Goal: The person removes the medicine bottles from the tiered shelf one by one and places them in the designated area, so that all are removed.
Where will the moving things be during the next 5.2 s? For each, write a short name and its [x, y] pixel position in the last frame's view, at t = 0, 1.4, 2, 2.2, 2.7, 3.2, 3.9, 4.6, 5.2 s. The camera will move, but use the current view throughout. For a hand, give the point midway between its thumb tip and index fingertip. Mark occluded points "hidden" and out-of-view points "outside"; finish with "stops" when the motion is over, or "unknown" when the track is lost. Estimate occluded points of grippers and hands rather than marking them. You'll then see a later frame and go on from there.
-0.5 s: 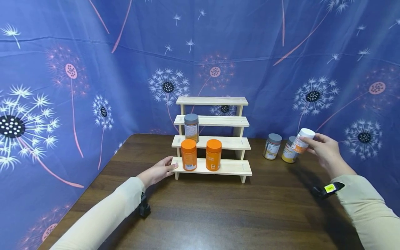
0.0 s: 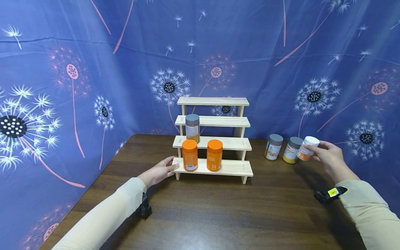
small white pill bottle with orange label: [308, 149] [316, 163] stops
right hand: [316, 143] [326, 160] [326, 163] [327, 163] [330, 159] [333, 150] [329, 144] [311, 137] [296, 134]

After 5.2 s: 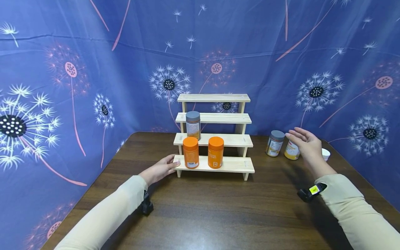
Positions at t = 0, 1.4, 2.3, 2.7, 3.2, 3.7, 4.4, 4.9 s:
right hand: [297, 129] [266, 117] [242, 115] [232, 114] [218, 111] [208, 113] [197, 118] [198, 119]

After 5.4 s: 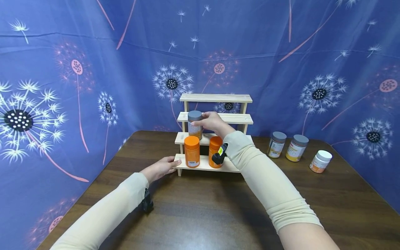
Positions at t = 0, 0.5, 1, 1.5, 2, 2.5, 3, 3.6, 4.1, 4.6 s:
grey-lidded medicine jar: [195, 124] [196, 124] [202, 124] [207, 124] [213, 124] [216, 123] [218, 123] [224, 124] [231, 126] [239, 127]
right hand: [201, 118] [202, 118] [207, 118] [214, 115] [219, 114] [222, 113] [224, 114] [231, 114] [237, 116] [246, 118]

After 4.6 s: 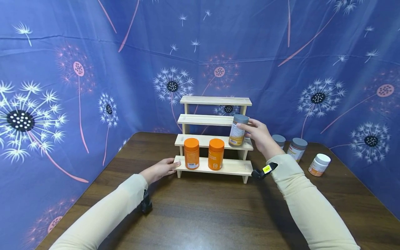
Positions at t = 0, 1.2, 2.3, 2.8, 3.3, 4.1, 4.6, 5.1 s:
grey-lidded medicine jar: [238, 130] [250, 134] [267, 140] [280, 148] [288, 157] [289, 163] stops
right hand: [245, 121] [258, 124] [277, 131] [289, 140] [300, 149] [300, 157] stops

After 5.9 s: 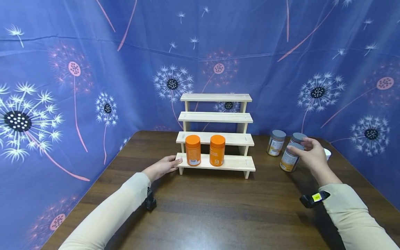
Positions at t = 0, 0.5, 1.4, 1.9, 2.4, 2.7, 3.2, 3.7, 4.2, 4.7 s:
right hand: [304, 142] [305, 138] [292, 139] [284, 141] [277, 142] [272, 142] [263, 143] [255, 143] [245, 144] [237, 145]

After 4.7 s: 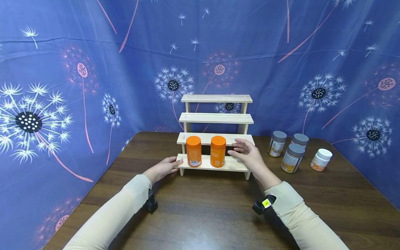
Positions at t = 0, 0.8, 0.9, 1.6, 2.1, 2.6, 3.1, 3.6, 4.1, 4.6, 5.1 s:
orange medicine jar: [217, 151] [218, 152] [218, 152] [218, 152] [219, 153] [220, 153] [225, 153] [230, 151] [240, 151] [252, 150] [267, 146]
right hand: [236, 146] [224, 147] [223, 147] [223, 148] [223, 150] [225, 151] [230, 150] [235, 147] [245, 147] [259, 146] [274, 143]

